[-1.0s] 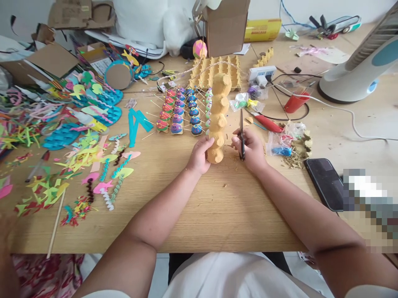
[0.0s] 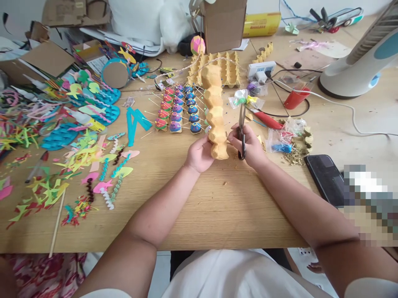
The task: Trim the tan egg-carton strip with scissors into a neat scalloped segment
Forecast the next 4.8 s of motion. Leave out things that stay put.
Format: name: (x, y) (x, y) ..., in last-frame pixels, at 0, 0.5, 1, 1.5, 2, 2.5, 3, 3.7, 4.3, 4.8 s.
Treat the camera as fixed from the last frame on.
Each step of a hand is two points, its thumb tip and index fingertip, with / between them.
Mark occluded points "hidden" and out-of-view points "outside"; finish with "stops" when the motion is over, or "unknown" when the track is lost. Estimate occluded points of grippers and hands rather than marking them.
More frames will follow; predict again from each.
black-handled scissors: (241, 132) (228, 139) (227, 140) (227, 140) (228, 139) (231, 138) (232, 139) (223, 152) stops
left hand: (209, 132)/(216, 129) (204, 131)/(211, 127) (204, 132)/(212, 126) (205, 131)/(211, 128) (204, 133)/(210, 130) (204, 133)/(210, 131) (203, 133)/(210, 128) (200, 130)/(209, 132) stops
right hand: (226, 138)/(233, 130) (225, 143)/(225, 136) (226, 144)/(226, 138) (226, 144)/(227, 140) (228, 144)/(227, 139) (224, 141)/(229, 138) (222, 145)/(229, 140) (221, 156)/(220, 149) (223, 154)/(220, 147) (226, 151)/(223, 148)

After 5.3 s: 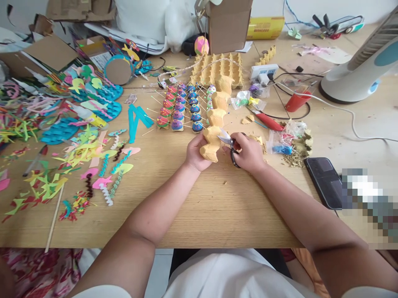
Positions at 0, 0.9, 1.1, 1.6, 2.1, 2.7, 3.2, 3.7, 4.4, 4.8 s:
tan egg-carton strip: (216, 118) (223, 126) (224, 125) (224, 127) (224, 126) (218, 118) (203, 112) stops
black-handled scissors: (231, 142) (230, 142) (230, 143) (230, 142) (230, 143) (238, 141) (227, 144) (226, 149) stops
left hand: (205, 132)/(212, 128) (203, 131)/(212, 128) (206, 131)/(212, 128) (207, 132)/(210, 132) (207, 131)/(210, 130) (205, 132)/(212, 131) (198, 127)/(207, 128) (199, 128)/(205, 133) (199, 129)/(207, 137) (199, 129)/(206, 138)
right hand: (223, 147)/(228, 142) (223, 146)/(226, 140) (223, 147)/(227, 141) (225, 144)/(228, 140) (225, 145)/(229, 142) (224, 144)/(232, 141) (221, 148)/(224, 142) (219, 152)/(222, 147) (218, 154)/(221, 151) (219, 155)/(222, 152)

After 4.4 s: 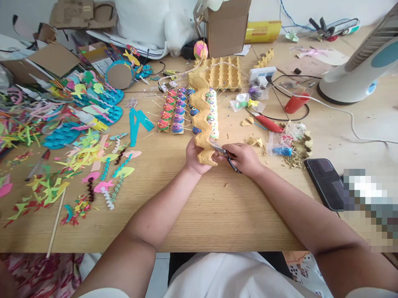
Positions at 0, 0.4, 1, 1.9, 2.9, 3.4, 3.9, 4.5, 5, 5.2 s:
tan egg-carton strip: (201, 116) (201, 116) (201, 117) (202, 118) (201, 116) (203, 117) (215, 120) (216, 125) stops
black-handled scissors: (225, 152) (224, 152) (226, 151) (227, 147) (228, 144) (232, 142) (240, 139) (233, 140) stops
left hand: (198, 131)/(207, 139) (198, 131)/(206, 140) (199, 132)/(204, 138) (202, 132)/(212, 126) (201, 131)/(209, 128) (203, 132)/(209, 132) (204, 132)/(210, 136) (204, 134)/(206, 135) (205, 134)/(205, 139) (205, 134)/(205, 139)
right hand: (218, 157)/(221, 154) (219, 157)/(221, 154) (219, 154)/(224, 152) (220, 152)/(225, 145) (221, 149)/(228, 144) (223, 145)/(229, 143) (229, 141)/(232, 138) (225, 144)/(231, 138) stops

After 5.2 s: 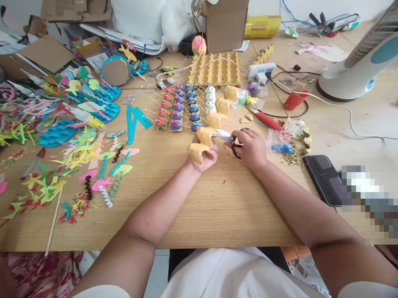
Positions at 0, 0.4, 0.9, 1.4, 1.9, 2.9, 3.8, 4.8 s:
tan egg-carton strip: (215, 123) (217, 123) (217, 123) (218, 123) (220, 125) (222, 126) (224, 127) (216, 130)
black-handled scissors: (231, 138) (230, 140) (230, 140) (230, 141) (228, 143) (228, 142) (244, 130) (240, 134)
left hand: (204, 131)/(204, 136) (203, 131)/(206, 132) (203, 130)/(204, 136) (204, 131)/(204, 138) (208, 131)/(207, 137) (206, 131)/(210, 131) (208, 130)/(215, 133) (205, 125)/(220, 126)
right hand: (224, 142)/(230, 136) (224, 143)/(229, 138) (224, 143)/(229, 138) (224, 143)/(229, 139) (220, 147)/(226, 138) (222, 144)/(227, 139) (232, 132)/(233, 135) (224, 140)/(230, 139)

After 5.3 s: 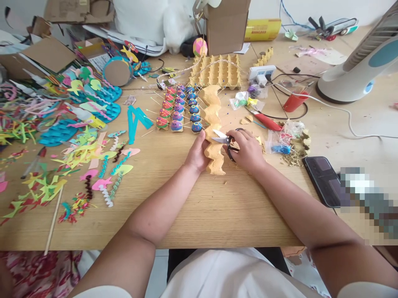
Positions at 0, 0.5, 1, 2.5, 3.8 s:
tan egg-carton strip: (213, 130) (212, 129) (212, 130) (226, 139) (219, 148)
black-handled scissors: (227, 141) (226, 140) (227, 139) (248, 128) (237, 136)
left hand: (200, 126)/(213, 125) (201, 126)/(216, 125) (200, 124)/(218, 125) (220, 136)/(228, 139) (206, 126)/(220, 130)
right hand: (225, 145)/(224, 136) (224, 146)/(226, 135) (228, 144)/(227, 135) (235, 133)/(239, 127) (225, 142)/(231, 134)

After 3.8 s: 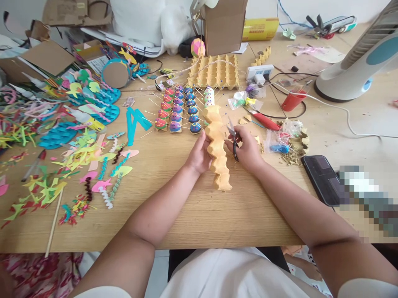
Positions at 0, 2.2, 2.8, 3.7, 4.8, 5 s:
tan egg-carton strip: (218, 148) (215, 152) (215, 152) (214, 153) (212, 155) (211, 156)
black-handled scissors: (235, 137) (274, 161) (237, 136) (240, 138) (225, 143) (224, 145)
right hand: (224, 142)/(229, 134) (272, 170)/(270, 158) (229, 141)/(231, 133) (228, 145)/(234, 133) (220, 153)/(221, 139) (220, 153)/(220, 139)

